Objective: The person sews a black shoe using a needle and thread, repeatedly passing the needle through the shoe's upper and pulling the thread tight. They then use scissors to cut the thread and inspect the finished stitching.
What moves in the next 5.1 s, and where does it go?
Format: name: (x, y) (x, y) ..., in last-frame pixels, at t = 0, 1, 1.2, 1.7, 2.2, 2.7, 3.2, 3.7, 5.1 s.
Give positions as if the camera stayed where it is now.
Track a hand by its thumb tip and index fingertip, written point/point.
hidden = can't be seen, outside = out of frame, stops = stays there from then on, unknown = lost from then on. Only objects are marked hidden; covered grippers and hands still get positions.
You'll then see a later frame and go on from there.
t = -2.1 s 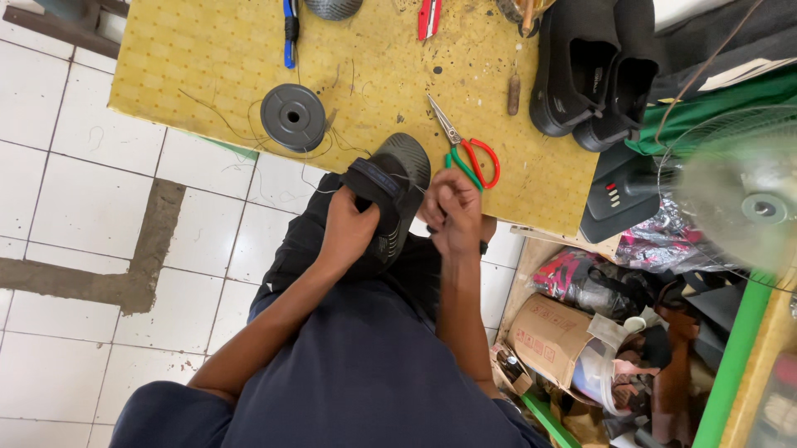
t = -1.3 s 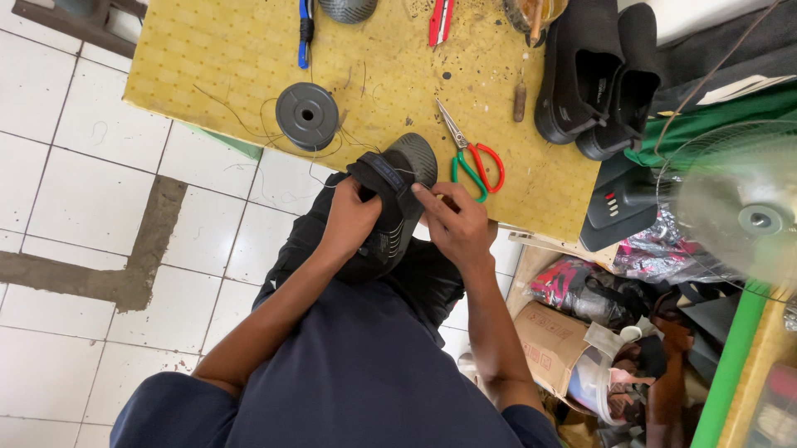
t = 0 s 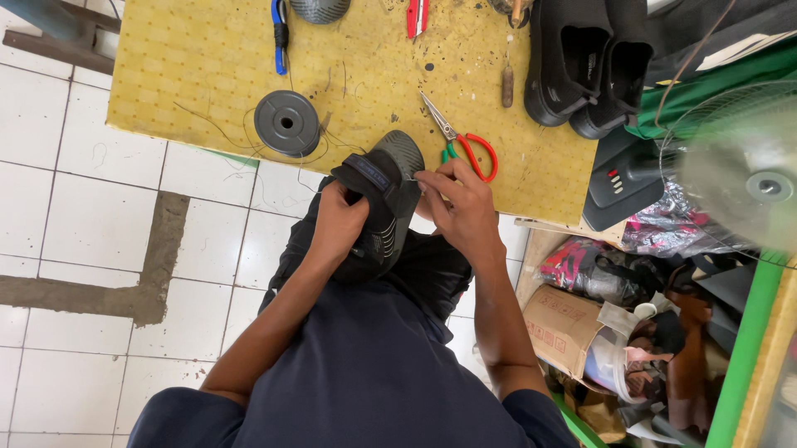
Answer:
black sneaker with grey sole: (380, 199) (379, 199) (378, 199) (379, 201) (381, 201) (377, 205) (369, 203) (368, 202) (362, 201)
left hand: (372, 191)/(372, 177) (371, 188)/(373, 175) (372, 187)/(373, 174) (370, 199)/(379, 218) (361, 191)/(373, 185) (362, 193)/(376, 174) (355, 207)/(358, 167) (346, 201)/(345, 193) (351, 199)/(362, 183)
right hand: (425, 187)/(419, 185) (408, 200)/(411, 194) (405, 193)/(410, 191) (415, 179)/(411, 195) (421, 184)/(418, 189) (421, 192)/(418, 198) (405, 193)/(403, 200) (405, 191)/(402, 200) (409, 187)/(410, 186)

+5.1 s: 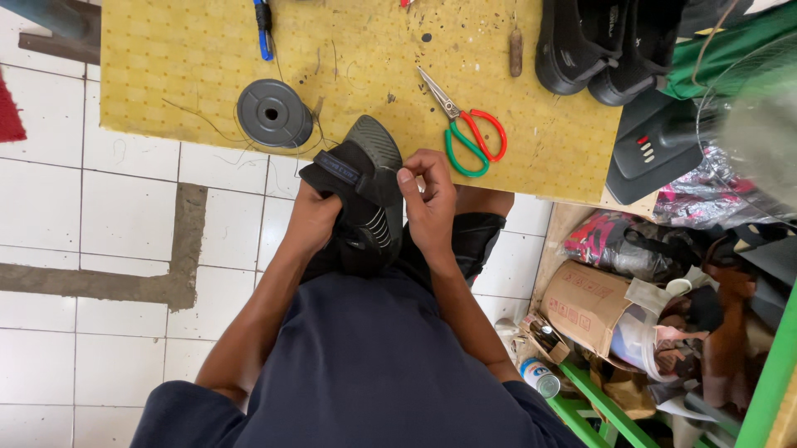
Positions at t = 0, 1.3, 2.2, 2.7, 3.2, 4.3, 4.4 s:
black sneaker with grey sole: (361, 190) (376, 194) (391, 189) (398, 194) stops
red and green handled scissors: (463, 122) (459, 124) (474, 145) (479, 156) (458, 155) (447, 167) (446, 167)
sewing thread: (300, 164) (325, 203) (288, 169) (304, 168) stops
left hand: (350, 189)/(360, 172) (298, 195)/(298, 228) (373, 167)/(381, 165) (384, 160)/(380, 165) (378, 158)/(379, 166) (386, 166)/(381, 172) (385, 166)/(380, 173)
right hand: (406, 175)/(408, 174) (472, 157)/(478, 136) (487, 170)/(466, 132) (495, 181)/(483, 149) (477, 175)/(476, 151) (477, 179)/(483, 171) (477, 178)/(485, 172)

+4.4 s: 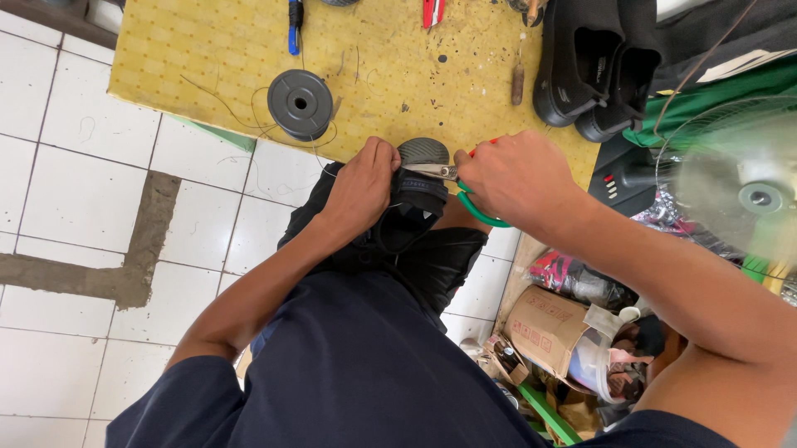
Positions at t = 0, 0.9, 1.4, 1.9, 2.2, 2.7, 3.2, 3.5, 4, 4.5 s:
black sneaker with grey sole: (412, 197) (411, 197) (411, 196) (411, 199) (411, 199) (411, 197) (411, 200) (410, 208) (422, 196) (443, 203)
red and green handled scissors: (457, 174) (453, 175) (454, 174) (453, 173) (460, 172) (456, 172) (457, 172) (459, 159) (481, 140) (480, 121)
sewing thread: (320, 164) (322, 164) (322, 162) (322, 165) (320, 165) (321, 166) (320, 167) (322, 154) (412, 172) (412, 172)
left hand: (398, 167)/(392, 174) (398, 166)/(392, 170) (398, 169)/(393, 171) (397, 168)/(391, 171) (396, 169)/(391, 172) (399, 168)/(391, 171) (399, 166)/(393, 170) (377, 156)/(375, 162) (434, 217)/(420, 177) (417, 212)/(445, 189)
right hand: (484, 188)/(490, 183) (478, 184)/(485, 183) (482, 180)/(487, 181) (480, 185)/(485, 186) (472, 190)/(477, 171) (474, 187)/(480, 175) (473, 186)/(485, 181) (469, 175)/(470, 158) (472, 162)/(485, 136) (492, 147)/(506, 124)

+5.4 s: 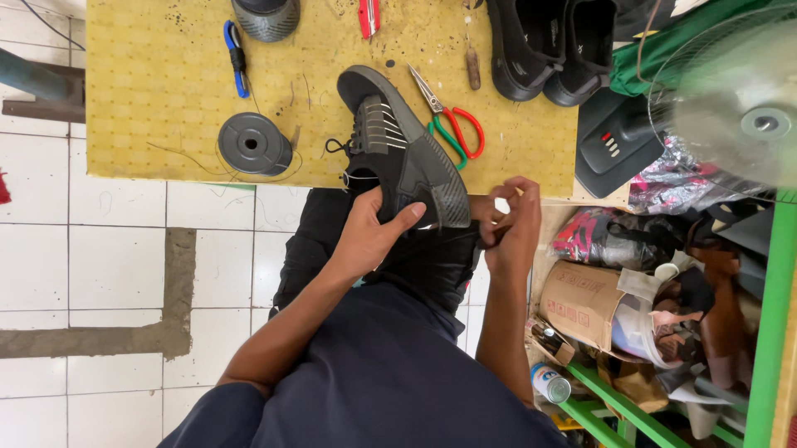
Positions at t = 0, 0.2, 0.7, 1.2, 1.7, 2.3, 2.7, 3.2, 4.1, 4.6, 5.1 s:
black sneaker with grey sole: (398, 152) (408, 148) (405, 148) (400, 147) (399, 145) (409, 151) (404, 146) (391, 144) (381, 140) (375, 159) (403, 191)
sewing awl needle: hidden hidden (456, 208) (454, 205) (453, 201) (462, 218) (460, 236) (458, 216) (455, 214) hidden hidden
left hand: (423, 207)/(428, 195) (438, 214)/(443, 203) (436, 212)/(443, 203) (433, 210)/(440, 199) (433, 208)/(442, 197) (441, 220)/(448, 213) (437, 202)/(446, 197) (426, 197)/(432, 186) (432, 196)/(439, 184) (387, 195)/(395, 170) (319, 185)/(360, 188)
right hand: (538, 196)/(515, 188) (489, 227)/(481, 221) (471, 231)/(462, 209) (466, 225)/(456, 206) (460, 220)/(455, 203) (469, 232)/(464, 212) (469, 254)/(455, 215) (454, 214)/(449, 197) (454, 204)/(448, 186) (493, 227)/(486, 205) (414, 254)/(430, 168)

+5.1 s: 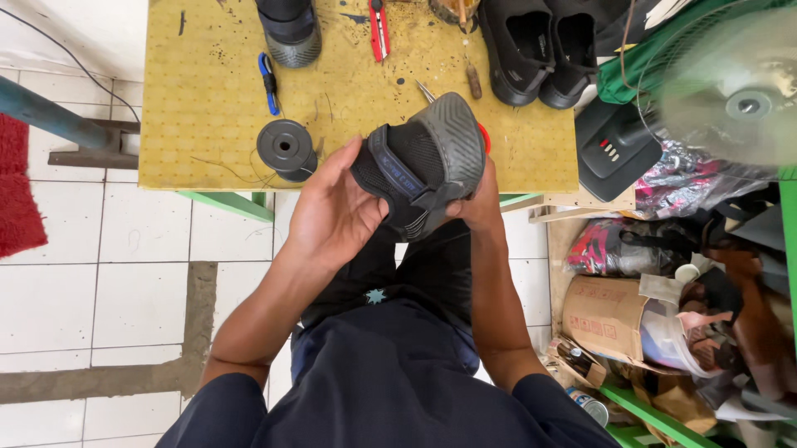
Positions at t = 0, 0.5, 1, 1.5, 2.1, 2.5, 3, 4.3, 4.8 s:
black sneaker with grey sole: (423, 165) (392, 229) (388, 239) (395, 227) (397, 230) (387, 228) (385, 228) (389, 216) (389, 215)
red and green handled scissors: (426, 93) (426, 93) (426, 93) (426, 93) (426, 93) (450, 121) (444, 220) (420, 279) (421, 277)
sewing thread: (379, 131) (379, 131) (379, 131) (379, 131) (379, 131) (313, 187) (303, 190) (322, 189) (316, 197)
left hand: (352, 155)/(387, 158) (368, 252)/(381, 241) (378, 236)/(389, 212) (367, 244)/(369, 255) (400, 220)/(401, 213) (375, 220)/(381, 218) (378, 223)/(381, 222) (379, 218)/(383, 224) (391, 225)/(389, 220)
right hand: (437, 223)/(445, 150) (428, 240)/(417, 203) (426, 232)/(403, 234) (426, 230)/(421, 212) (429, 236)/(422, 222) (467, 155)/(462, 130) (473, 271)/(439, 225) (453, 283)/(399, 293) (460, 278)/(399, 291)

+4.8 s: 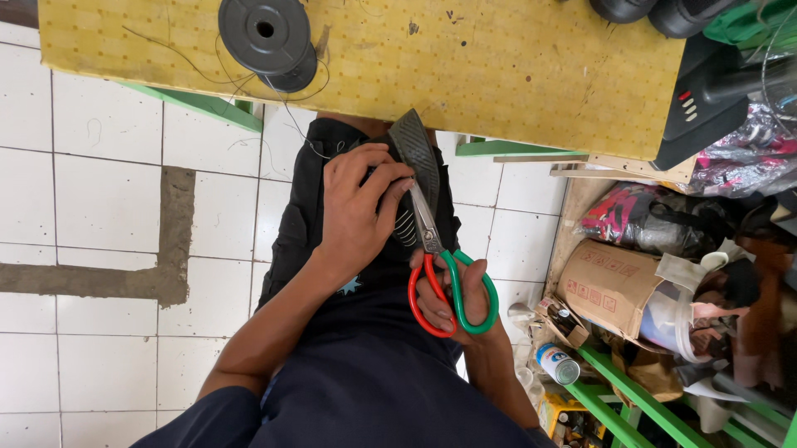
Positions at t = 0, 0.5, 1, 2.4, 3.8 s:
red and green handled scissors: (441, 263) (438, 264) (443, 268) (521, 41) (521, 41)
sewing awl needle: hidden hidden hidden (459, 206) (453, 184)
left hand: (412, 187)/(411, 179) (401, 175)/(402, 181) (387, 186)/(392, 195) (419, 208)/(420, 184) (425, 203)/(427, 189)
right hand: (489, 267)/(407, 266) (480, 270)/(405, 268) (462, 276)/(409, 277) (449, 200)/(440, 183) (439, 182)/(451, 191)

